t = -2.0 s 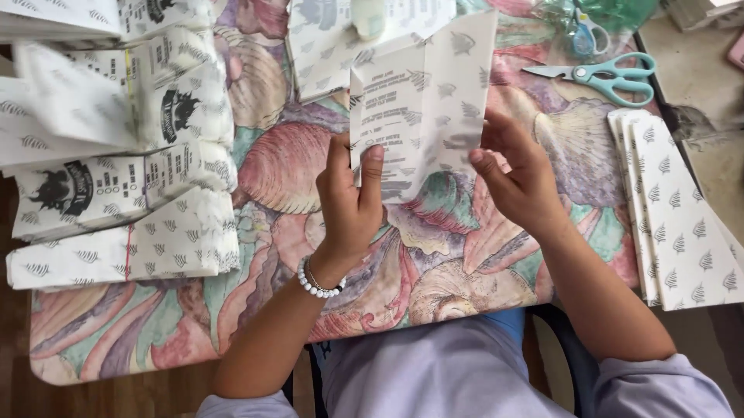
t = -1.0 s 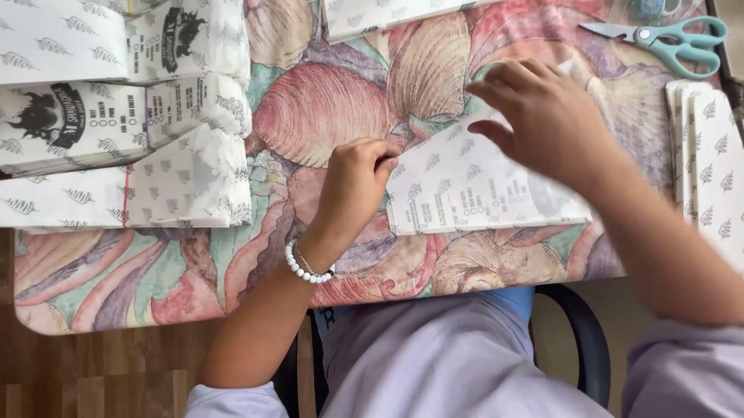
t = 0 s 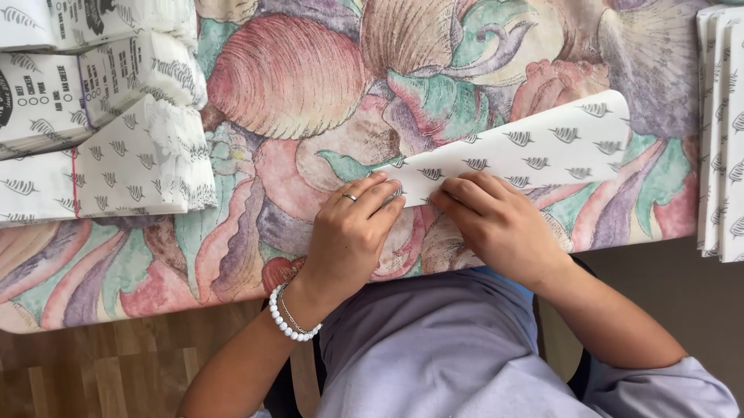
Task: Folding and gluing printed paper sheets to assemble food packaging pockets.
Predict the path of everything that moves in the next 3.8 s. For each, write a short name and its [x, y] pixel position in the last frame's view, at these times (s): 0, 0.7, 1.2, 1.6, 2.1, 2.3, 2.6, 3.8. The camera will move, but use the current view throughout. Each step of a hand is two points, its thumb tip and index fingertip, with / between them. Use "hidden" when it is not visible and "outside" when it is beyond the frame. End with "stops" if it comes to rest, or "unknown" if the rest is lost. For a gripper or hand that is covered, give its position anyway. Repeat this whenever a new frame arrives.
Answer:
white fern-printed paper sheet: [511, 153] [508, 148] [510, 148] [513, 145] [498, 148] [491, 149] [503, 146] [493, 146]
left hand: [398, 207]/[403, 198] [395, 212]/[401, 199] [384, 211]/[402, 201] [384, 214]/[400, 203] [388, 213]/[396, 207] [400, 216]/[434, 193] [405, 218]/[436, 195] [377, 216]/[427, 194]
right hand: [448, 201]/[443, 200] [493, 190]/[489, 191] [504, 196]/[493, 183] [464, 196]/[439, 165] [578, 98]/[546, 108] [548, 127]/[542, 131] [518, 179]/[502, 178] [531, 115]/[504, 116]

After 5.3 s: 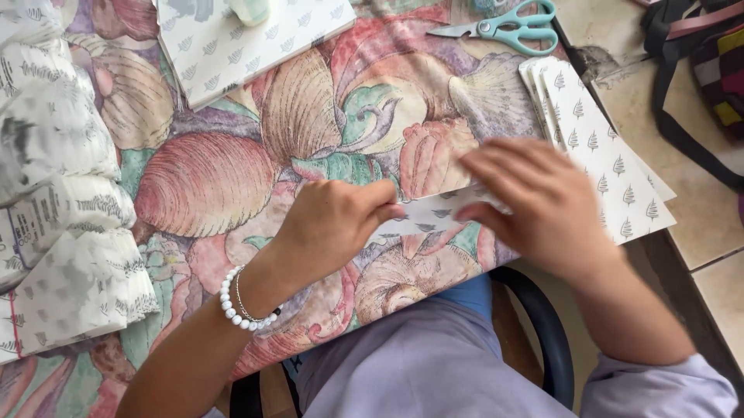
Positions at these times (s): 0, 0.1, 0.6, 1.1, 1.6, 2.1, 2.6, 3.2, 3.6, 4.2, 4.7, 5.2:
white fern-printed paper sheet: [448, 211] [438, 209] [532, 162] [597, 147] stops
white fern-printed paper sheet: [256, 37] [256, 37] [256, 37] [256, 37] [238, 3] [245, 12] [244, 11] [247, 16] [239, 18] [236, 47] [177, 103] [281, 170]
glue bottle with green cap: [250, 9] [250, 9] [250, 9] [250, 9] [250, 9] [250, 9] [250, 9] [250, 9] [250, 9] outside outside [249, 11]
left hand: [402, 210]/[376, 218] [405, 206]/[372, 212] [308, 129]/[318, 137] [232, 69]/[238, 76] [236, 65]/[186, 54] [235, 82]/[224, 76] [227, 67]/[164, 45] [232, 71]/[230, 72] [201, 45]/[182, 50] [172, 15]/[185, 53] [109, 112]/[96, 113] [193, 179]/[191, 168]
right hand: [461, 203]/[474, 165] [441, 194]/[460, 194] [596, 136]/[594, 148] [349, 84]/[337, 54] [249, 47]/[249, 50] [262, 52]/[250, 54] [244, 55]/[248, 53] [243, 48]/[243, 47] [244, 45]/[240, 44] [227, 32]/outside outside [351, 126]/[341, 78]

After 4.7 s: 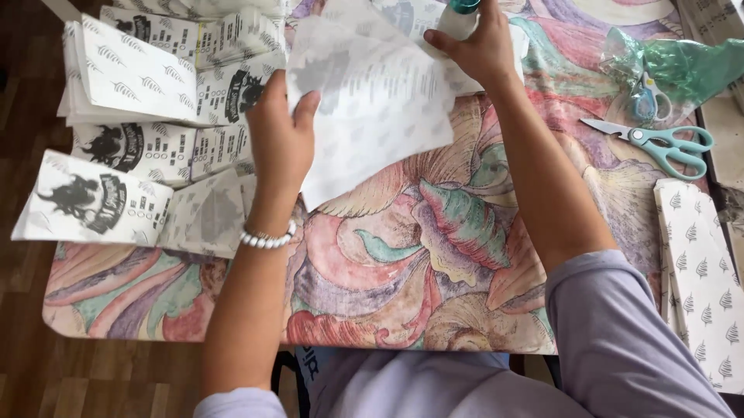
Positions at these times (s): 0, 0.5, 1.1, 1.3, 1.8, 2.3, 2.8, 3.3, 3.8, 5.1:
white fern-printed paper sheet: [366, 104] [416, 186] [484, 246] [478, 262] [501, 216] [504, 217] [492, 215] [475, 223] [478, 226] [452, 277]
glue bottle with green cap: [459, 16] [461, 59] [461, 59] [461, 59] [461, 59] hidden hidden hidden hidden hidden
left hand: [319, 94]/[308, 91] [355, 169]/[351, 158] [416, 255]/[417, 244] [411, 250]/[415, 238] [419, 243]/[419, 227] [417, 227]/[417, 213] [411, 224]/[412, 214] [390, 215]/[389, 204] [404, 229]/[394, 219] [404, 213]/[406, 190]
right hand: [434, 32]/outside [492, 176]/[500, 133] [535, 253]/[608, 224] [552, 254]/[620, 219] [531, 248]/[586, 220] [567, 241]/[652, 227] [574, 248]/[657, 241] [564, 245]/[629, 229] [549, 251]/[620, 242] [445, 208]/[441, 203]

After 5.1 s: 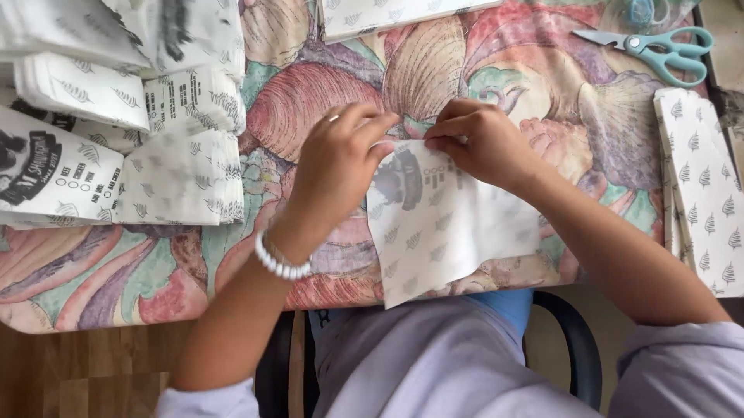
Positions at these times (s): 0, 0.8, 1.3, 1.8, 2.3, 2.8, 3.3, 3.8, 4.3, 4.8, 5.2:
white fern-printed paper sheet: [448, 215] [457, 206] [454, 212] [451, 212] [459, 211] [459, 210] [459, 212] [462, 211] [453, 209] [452, 215] [459, 211]
left hand: [390, 149]/[388, 122] [379, 134]/[377, 143] [385, 144]/[380, 152] [389, 160]/[410, 140] [389, 173]/[410, 138] [387, 179]/[420, 145] [403, 184]/[431, 141] [406, 181]/[435, 139] [394, 173]/[418, 146] [416, 179]/[425, 145] [417, 180]/[431, 143]
right hand: [434, 140]/[428, 135] [451, 141]/[433, 135] [444, 153]/[424, 151] [446, 148]/[426, 151] [509, 148]/[490, 151] [507, 156]/[471, 151] [512, 156]/[508, 155] [554, 153]/[558, 159] [478, 156]/[477, 156] [448, 159]/[443, 157] [538, 158]/[531, 154]

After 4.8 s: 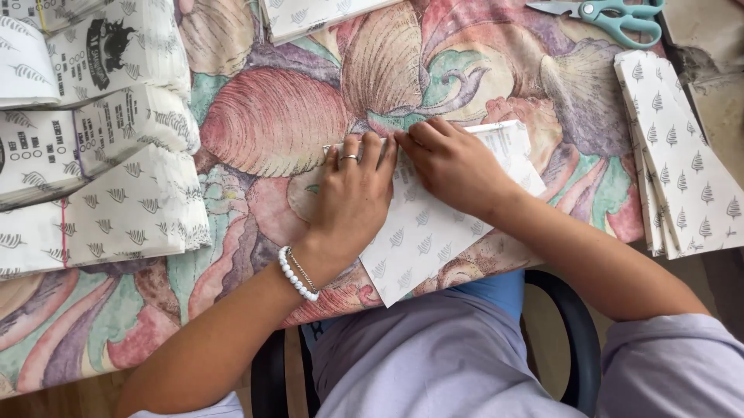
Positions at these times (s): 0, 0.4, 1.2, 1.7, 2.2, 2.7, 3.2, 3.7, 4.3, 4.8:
white fern-printed paper sheet: [428, 209] [434, 203] [431, 201] [494, 151] [465, 54] [476, 74] [442, 83] [463, 165] [465, 148] [483, 162]
left hand: [385, 177]/[390, 140] [387, 178]/[396, 138] [439, 155]/[420, 127] [460, 118]/[449, 110] [389, 113]/[383, 101] [386, 128]/[384, 122] [397, 170]/[379, 149] [369, 154]/[374, 127] [363, 166]/[376, 155] [387, 219]/[388, 215]
right hand: [415, 151]/[410, 150] [505, 138]/[498, 135] [511, 138]/[498, 138] [569, 137]/[613, 78] [506, 101]/[498, 93] [500, 111]/[513, 83] [514, 86]/[537, 75] [452, 114]/[442, 108] [426, 231]/[414, 220] [431, 234]/[424, 228]

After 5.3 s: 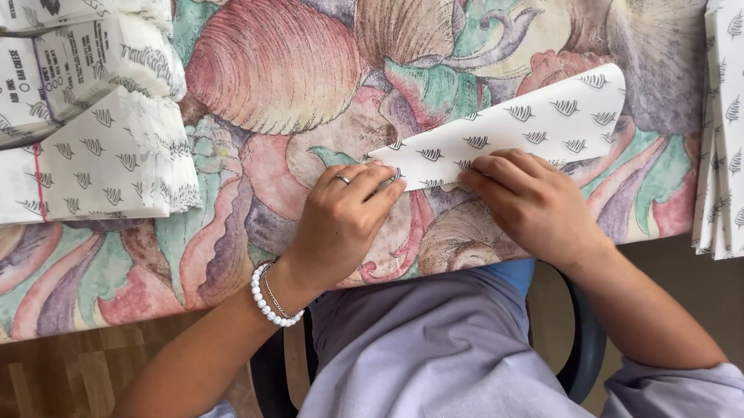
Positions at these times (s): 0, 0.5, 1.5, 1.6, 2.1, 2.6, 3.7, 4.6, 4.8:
left hand: [395, 194]/[398, 187] [386, 189]/[408, 184] [454, 176]/[514, 168] [468, 181]/[527, 166] [481, 178]/[536, 157] [472, 179]/[536, 157] [476, 176]/[538, 156] [473, 174]/[535, 153] [457, 169]/[493, 155]
right hand: [476, 178]/[471, 179] [537, 170]/[524, 162] [543, 180]/[545, 169] [544, 179]/[547, 169] [539, 169]/[545, 167] [540, 162]/[546, 164] [569, 186]/[578, 180] [567, 167]/[561, 160] [556, 163]/[536, 162]

